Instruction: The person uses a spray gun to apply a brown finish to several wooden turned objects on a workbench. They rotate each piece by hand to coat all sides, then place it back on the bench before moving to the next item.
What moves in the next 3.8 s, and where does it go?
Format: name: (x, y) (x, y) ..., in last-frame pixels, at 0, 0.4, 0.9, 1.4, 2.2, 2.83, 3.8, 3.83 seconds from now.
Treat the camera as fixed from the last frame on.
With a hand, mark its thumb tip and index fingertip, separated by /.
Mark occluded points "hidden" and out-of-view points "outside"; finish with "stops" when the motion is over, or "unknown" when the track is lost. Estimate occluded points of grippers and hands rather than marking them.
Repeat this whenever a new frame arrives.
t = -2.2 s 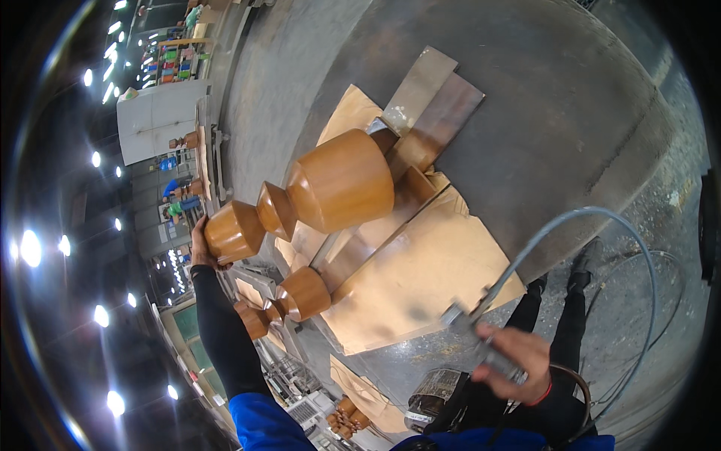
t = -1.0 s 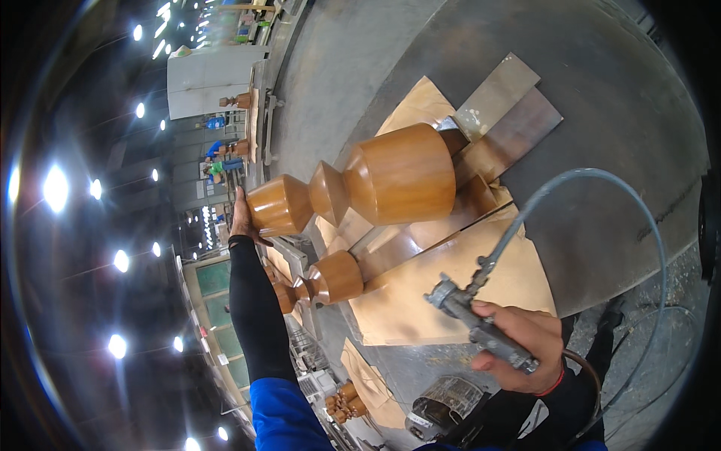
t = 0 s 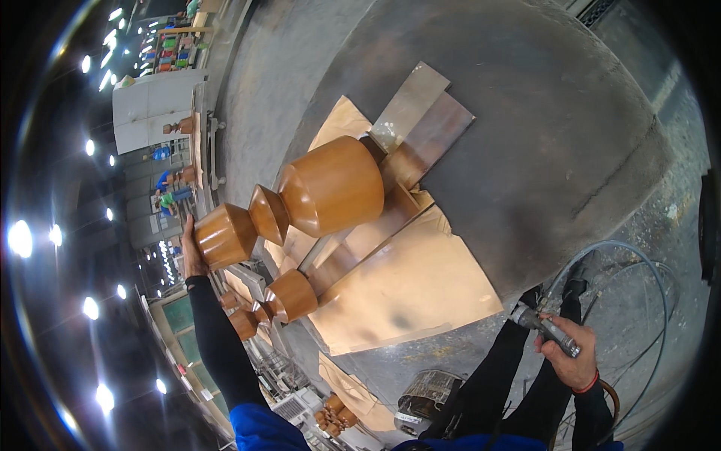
metal spray gun with hose: (543, 326) (581, 304) (540, 303) (563, 263) (468, 307) (494, 265) (490, 225) (490, 229)
brown turned wooden leg: (296, 203) (319, 187) (313, 187) (310, 223) (296, 232) (297, 233) (290, 236) (290, 237)
left hand: (193, 217)/(207, 216) (231, 205)/(206, 186) (224, 212)/(199, 185) (239, 257)/(208, 253) (209, 264)/(215, 257) (213, 270)/(217, 264) (208, 269)/(224, 273) (208, 270)/(224, 274)
right hand: (542, 345)/(544, 317) (577, 323)/(578, 295) (539, 331)/(543, 286) (560, 279)/(563, 254) (473, 332)/(470, 290) (485, 286)/(490, 256) (482, 245)/(485, 217) (484, 248)/(486, 222)

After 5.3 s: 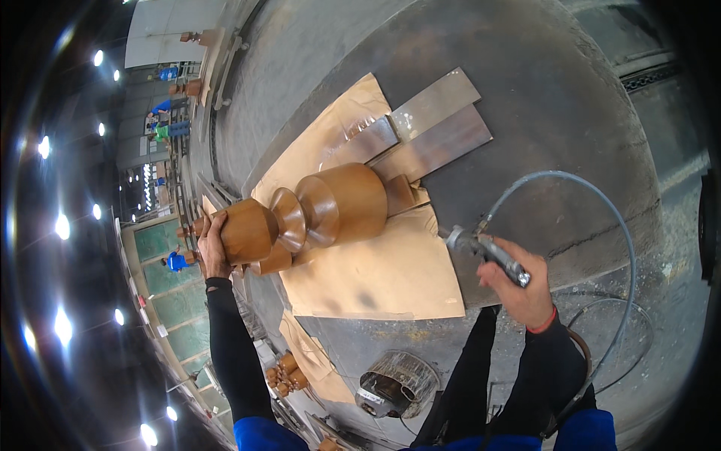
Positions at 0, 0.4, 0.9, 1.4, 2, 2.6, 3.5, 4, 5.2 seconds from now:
metal spray gun with hose: (487, 251) (458, 293) (435, 310) (438, 276) (440, 324) (407, 350) (384, 360) (455, 325) outside
brown turned wooden leg: (306, 214) (295, 214) (289, 210) (289, 208) (288, 201) (284, 194) (280, 184) (290, 196) (298, 216)
left hand: (220, 215)/(216, 213) (203, 214)/(209, 214) (198, 208)/(206, 207) (195, 211)/(199, 203) (193, 204)/(201, 202) (193, 207)/(205, 208) (193, 194)/(204, 197) (196, 180)/(200, 177) (393, 325)/(393, 321)
right hand: (481, 271)/(483, 244) (457, 311)/(463, 273) (421, 328)/(435, 296) (423, 293)/(439, 268) (422, 344)/(439, 315) (403, 367)/(414, 332) (382, 375)/(392, 340) (451, 357)/(469, 310) outside

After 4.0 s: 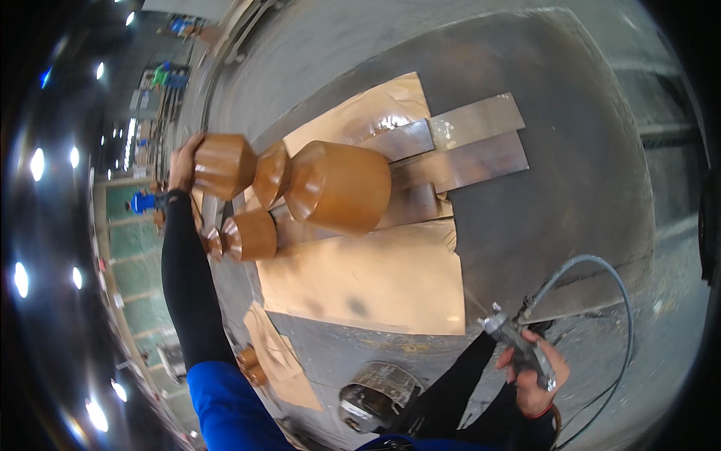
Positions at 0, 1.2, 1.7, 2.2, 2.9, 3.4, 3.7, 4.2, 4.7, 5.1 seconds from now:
metal spray gun with hose: (518, 344) hidden hidden outside (506, 433) (554, 412) outside outside (436, 438) (476, 445)
brown turned wooden leg: (299, 180) (313, 204) (313, 204) (313, 204) (300, 222) (320, 202) (312, 209) (312, 209) (287, 231) (265, 214)
left hand: (199, 135)/(203, 134) (390, 338)/(388, 334) (423, 388)/(425, 386) (267, 274)/(240, 247) (264, 216)/(238, 167) (272, 159)/(237, 159) (201, 176)/(224, 172) (162, 209)/(185, 195) (276, 197)/(259, 162) (251, 160)/(233, 150)

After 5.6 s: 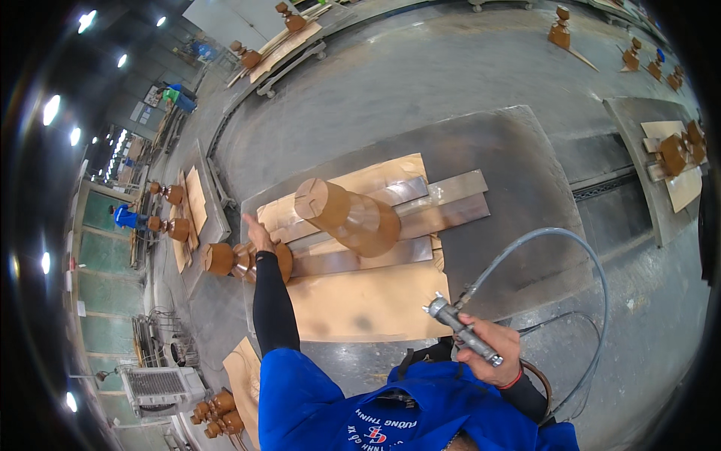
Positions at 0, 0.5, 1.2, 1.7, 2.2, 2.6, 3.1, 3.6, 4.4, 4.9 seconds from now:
metal spray gun with hose: (461, 328) (409, 330) (520, 289) (531, 291) (459, 348) (411, 362) (430, 254) (466, 237) (598, 352) (652, 336)
brown turned wooden leg: (351, 219) (351, 219) (381, 215) (373, 211) (369, 213) (369, 213) (369, 213) (369, 213) (369, 213) hidden
left hand: (244, 212)/(255, 216) (259, 204)/(253, 197) (345, 182)/(323, 173) (311, 171)/(311, 186) (377, 328)/(376, 334) (414, 331)/(414, 334) (418, 324)/(417, 327) (419, 352)/(420, 357) (600, 366)/(614, 354) (662, 343)/(664, 340)
right hand: (452, 351)/(464, 314) (406, 350)/(410, 320) (514, 296)/(521, 282) (524, 303)/(530, 283) (453, 363)/(457, 328) (414, 374)/(411, 346) (424, 281)/(426, 245) (458, 260)/(457, 226) (582, 357)/(606, 305) (638, 345)/(648, 300)

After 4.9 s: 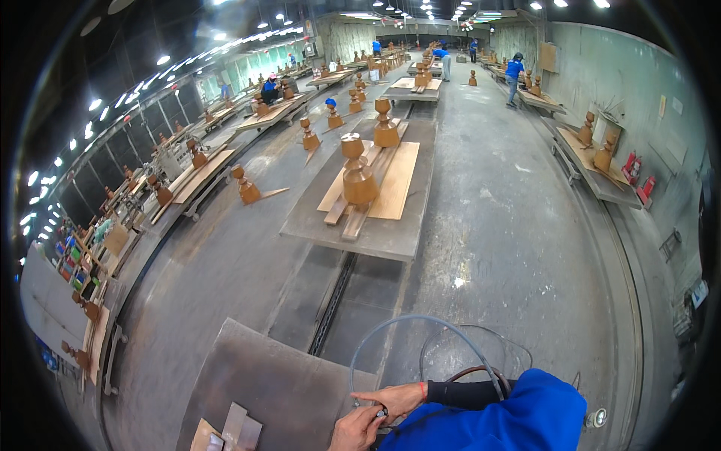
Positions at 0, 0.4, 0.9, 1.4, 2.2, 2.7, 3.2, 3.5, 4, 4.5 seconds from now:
metal spray gun with hose: (377, 413) (413, 340) (423, 222) (425, 175) (420, 141) (406, 144) (398, 149) stops
brown turned wooden leg: (357, 173) (357, 173) (357, 173) (357, 173) (349, 178) (334, 183) (325, 190) stops
left hand: (382, 416)/(382, 410) (416, 342)/(419, 329) (425, 221)/(428, 215) (428, 173)/(429, 170) (348, 141)/(340, 137) (322, 132)/(314, 140) (311, 136)/(300, 148) (309, 140)/(300, 149) (310, 140)/(300, 150) (312, 140)/(305, 146)
right hand: (386, 423)/(352, 390) (414, 354)/(395, 320) (423, 236)/(414, 215) (427, 183)/(419, 176) (419, 140)/(418, 143) (407, 140)/(407, 148) (401, 144)/(398, 153) stops

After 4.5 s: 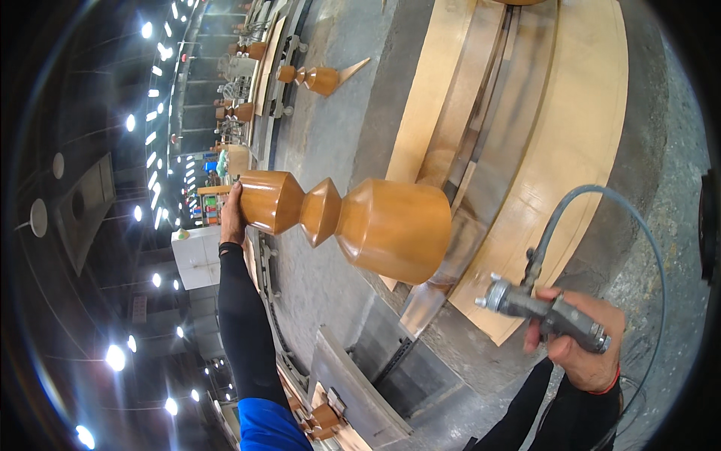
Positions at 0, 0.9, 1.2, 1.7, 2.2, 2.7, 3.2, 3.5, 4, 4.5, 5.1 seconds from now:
metal spray gun with hose: (544, 313) (528, 221) (518, 252) (542, 285) (508, 331) (532, 234) (560, 197) (578, 258) (553, 109) (592, 188) (565, 277)
brown turned wooden leg: (350, 221) (349, 230) (350, 230) (363, 206) (360, 185) (360, 177) (362, 170) (359, 172) (356, 183) (356, 182) (362, 159)
left hand: (235, 184)/(245, 182) (236, 200)/(247, 187) (240, 197)/(249, 186) (243, 157)/(257, 169) (245, 163)/(252, 169) (246, 163)/(249, 163) (252, 147)/(254, 142) (250, 149)/(254, 141) (243, 166)/(246, 155) (244, 166)/(247, 158) (252, 136)/(257, 135)
right hand: (556, 344)/(549, 284) (532, 256)/(520, 220) (513, 297)/(518, 233) (520, 354)/(542, 274) (492, 374)/(507, 314) (507, 297)/(529, 219) (545, 249)/(559, 188) (572, 290)/(571, 231) (556, 121)/(547, 114) (598, 231)/(593, 177) (562, 310)/(565, 256)

